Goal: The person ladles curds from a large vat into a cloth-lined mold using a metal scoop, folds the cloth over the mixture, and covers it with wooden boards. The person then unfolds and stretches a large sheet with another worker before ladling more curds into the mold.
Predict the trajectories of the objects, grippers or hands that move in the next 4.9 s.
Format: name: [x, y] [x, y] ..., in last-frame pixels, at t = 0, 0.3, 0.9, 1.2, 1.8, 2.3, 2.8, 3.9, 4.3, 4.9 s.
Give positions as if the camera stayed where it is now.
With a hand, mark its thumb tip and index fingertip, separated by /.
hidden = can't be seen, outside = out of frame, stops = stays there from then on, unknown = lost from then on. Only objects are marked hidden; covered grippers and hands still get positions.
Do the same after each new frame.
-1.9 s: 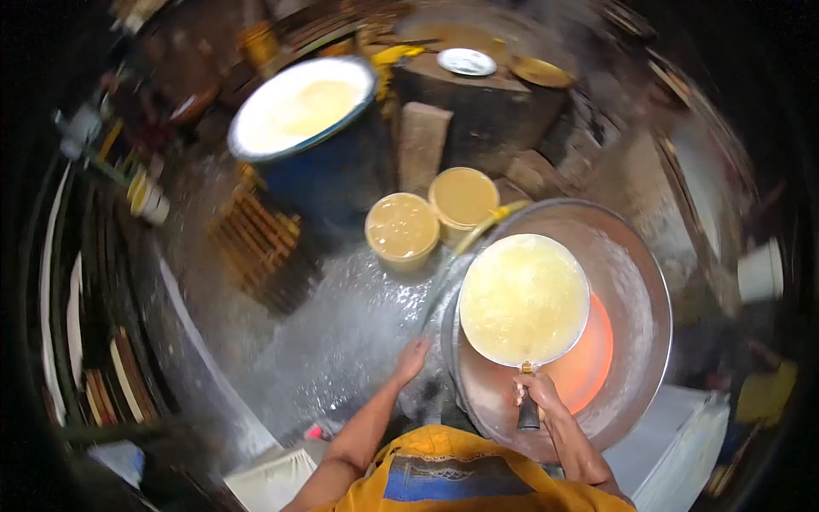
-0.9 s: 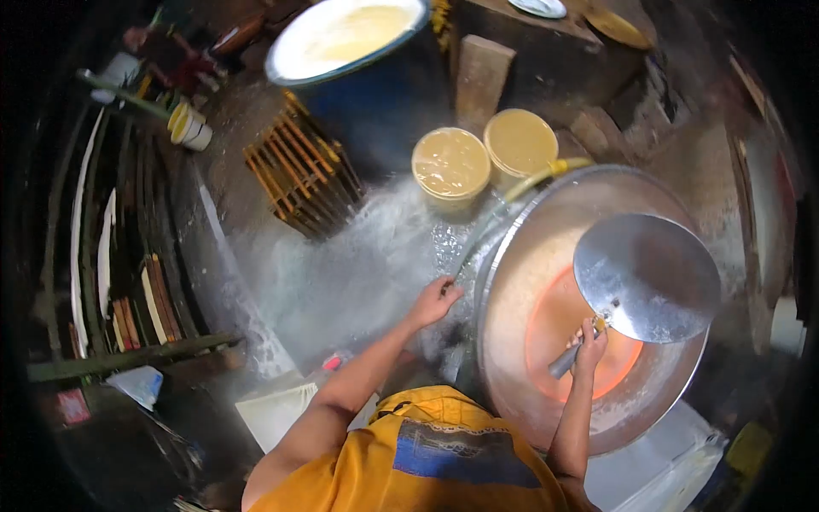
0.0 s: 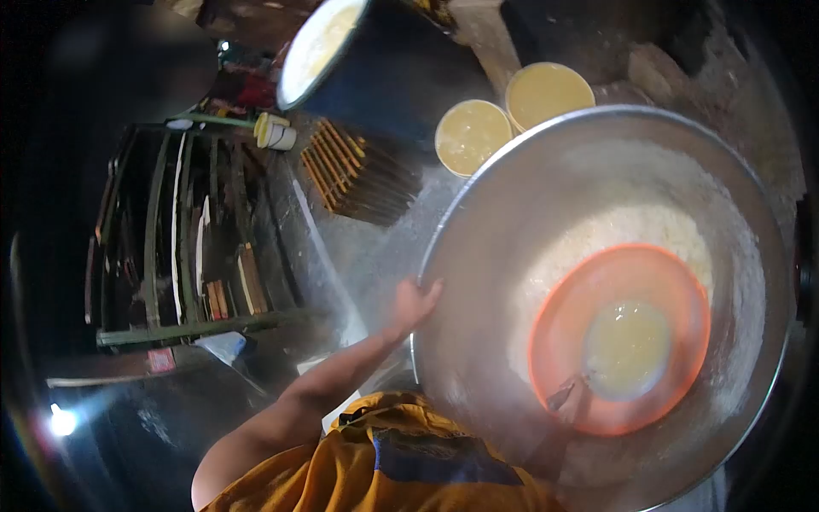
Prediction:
metal scoop with dark handle: [627, 351] [604, 337] [339, 262] [265, 269] [241, 188] [660, 367] [643, 376] [348, 274] [359, 242] [652, 330]
left hand: [440, 284]/[424, 285] [441, 280]/[430, 273] [353, 306]/[365, 303] [326, 308]/[337, 309] [332, 298]/[344, 293] [427, 297]/[424, 285] [426, 292]/[407, 277] [376, 331]/[384, 324] [361, 333]/[366, 333] [414, 271]/[420, 270]
right hand: [569, 383]/[567, 385] [554, 389]/[552, 393] [362, 328]/[358, 333] [277, 278]/[279, 276] [274, 230]/[277, 232] [601, 405]/[602, 411] [597, 392]/[603, 394] [357, 349]/[359, 351] [375, 284]/[380, 282] [580, 363]/[581, 368]

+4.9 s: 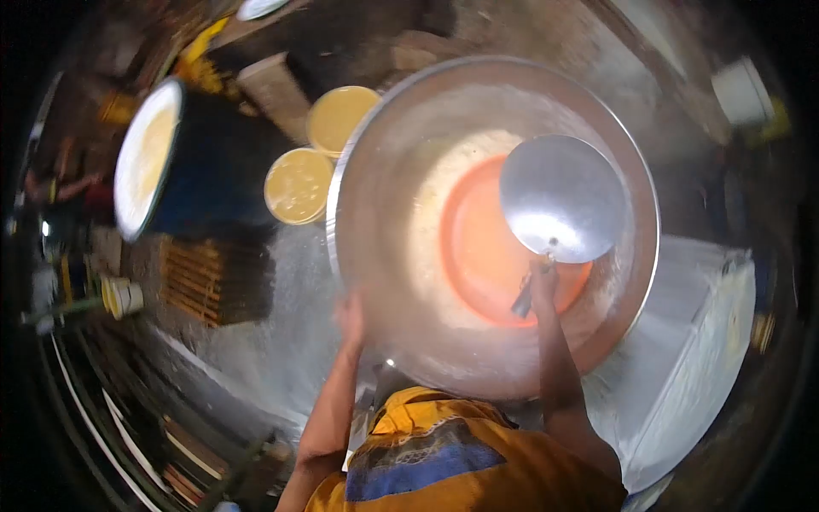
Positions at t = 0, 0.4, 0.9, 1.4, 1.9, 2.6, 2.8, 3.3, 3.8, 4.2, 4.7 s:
metal scoop with dark handle: [562, 200] [554, 250] [475, 224] [289, 301] [235, 283] [556, 223] [532, 237] [455, 211] [256, 286] [200, 259] [550, 197]
left hand: [352, 289]/[353, 289] [356, 280]/[353, 286] [360, 285]/[348, 289] [337, 347]/[345, 351] [314, 380]/[319, 379] [328, 288]/[309, 288] [332, 288]/[307, 292] [347, 285]/[331, 284] [327, 348]/[324, 341] [315, 354]/[314, 349] [418, 262]/[410, 256]
right hand: [532, 260]/[534, 264] [537, 286]/[544, 288] [470, 291]/[472, 292] [350, 368]/[354, 371] [296, 335]/[296, 326] [539, 264]/[547, 270] [513, 275]/[514, 279] [447, 278]/[449, 283] [303, 352]/[305, 346] [262, 327]/[270, 319] [548, 242]/[555, 247]

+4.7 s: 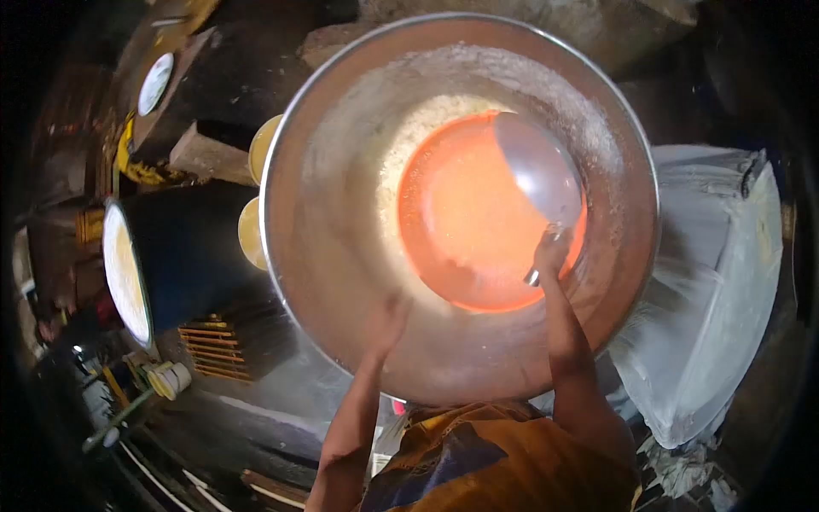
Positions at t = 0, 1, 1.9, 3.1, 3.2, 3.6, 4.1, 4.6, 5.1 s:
metal scoop with dark handle: [539, 172] [496, 184] [715, 270] [529, 234] [512, 200] [475, 222] [466, 288] [380, 333] [410, 476]
orange plastic colander: [490, 212] [499, 215] [214, 242] [253, 239] stops
left hand: [406, 302]/[399, 293] [420, 276]/[422, 269] [231, 404]/[226, 398] [300, 344]/[309, 336] [331, 366]/[336, 356] [368, 379]/[361, 379] [372, 371]/[359, 371] [381, 427]/[375, 423] [461, 458]/[460, 451]
right hand: [550, 227]/[560, 228] [511, 281]/[518, 286] [604, 380]/[595, 378] [506, 330]/[510, 330] [516, 284]/[519, 283] [516, 242]/[518, 233] [523, 297]/[522, 295] [485, 353]/[484, 349] [451, 480]/[450, 479]

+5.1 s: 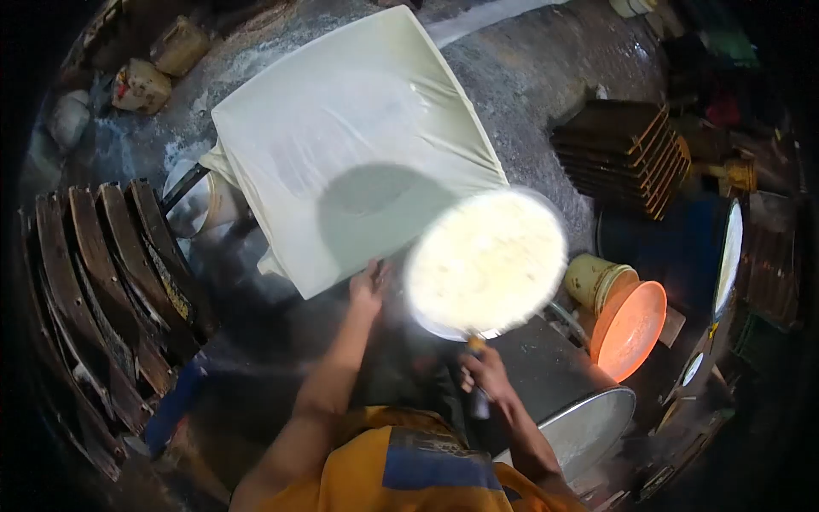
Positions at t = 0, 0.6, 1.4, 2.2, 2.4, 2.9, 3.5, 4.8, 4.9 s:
metal scoop with dark handle: [486, 264] [553, 122] [499, 409] [544, 423] [584, 435] [534, 303] [477, 101] [484, 436] [492, 442]
left hand: [371, 260]/[377, 260] [370, 259]/[378, 259] [587, 402]/[587, 389] [588, 405]/[591, 389] [588, 400]/[583, 381] [367, 267]/[371, 271] [344, 265]/[358, 266] [588, 396]/[592, 379] [588, 401]/[591, 386]
right hand: [462, 359]/[465, 359] [542, 224]/[562, 221] [482, 431]/[482, 431] [518, 463]/[518, 461] [552, 483]/[552, 483] [498, 396]/[498, 397] [480, 199]/[497, 194] [480, 425]/[480, 426] [486, 432]/[484, 432]

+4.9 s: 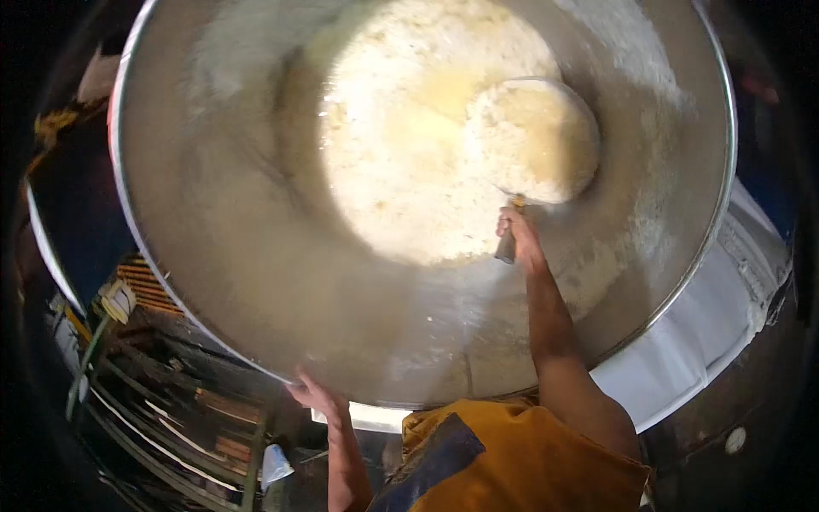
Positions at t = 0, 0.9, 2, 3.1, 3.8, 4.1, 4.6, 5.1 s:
metal scoop with dark handle: [532, 141] [311, 457] outside [465, 95] [233, 391] [304, 459] [393, 434] [348, 455]
left hand: [299, 366]/[290, 361] [371, 414]/[373, 406] [403, 407]/[402, 401] [295, 385]/[286, 388] [310, 408]/[308, 389] [358, 413]/[361, 404] [420, 393]/[416, 386] [420, 404]/[416, 394]
right hand: [502, 209]/[503, 213] [382, 470]/[381, 470] [304, 501]/[300, 499] [455, 164]/[456, 167] [354, 403]/[358, 401] [363, 468]/[365, 474] [402, 436]/[402, 434] [351, 452]/[346, 453]

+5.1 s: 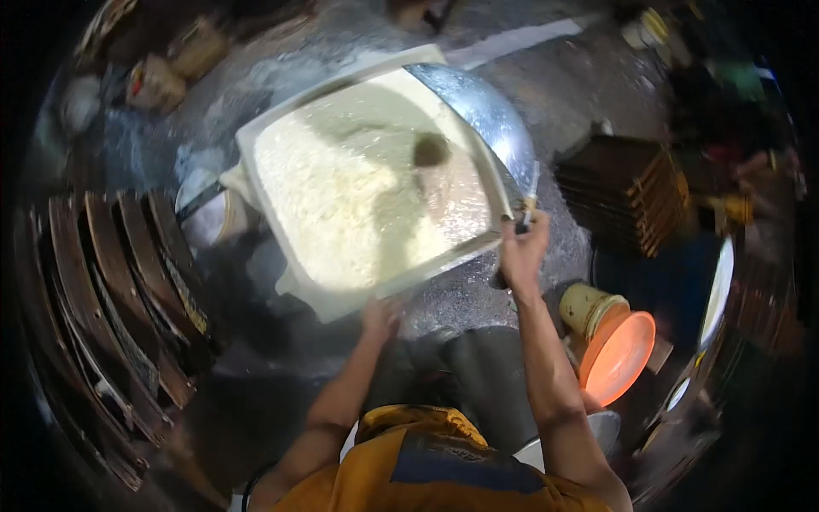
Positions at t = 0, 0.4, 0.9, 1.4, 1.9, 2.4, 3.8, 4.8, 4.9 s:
metal scoop with dark handle: [480, 123] [652, 425] [464, 439] [504, 444] [582, 449] [606, 408] [603, 448] [548, 437] [560, 439]
left hand: [370, 294]/[383, 295] [480, 303]/[472, 301] [575, 420]/[575, 405] [572, 409]/[573, 399] [570, 408]/[572, 398] [492, 382]/[486, 380] [580, 390]/[573, 379] [586, 414]/[585, 407] [585, 414]/[586, 405]
right hand: [507, 222]/[521, 218] [606, 437]/[606, 436] [486, 422]/[484, 416] [497, 432]/[495, 434] [552, 460]/[551, 460] [568, 467]/[567, 467] [578, 447]/[575, 451] [536, 433]/[535, 435] [545, 439]/[543, 441]

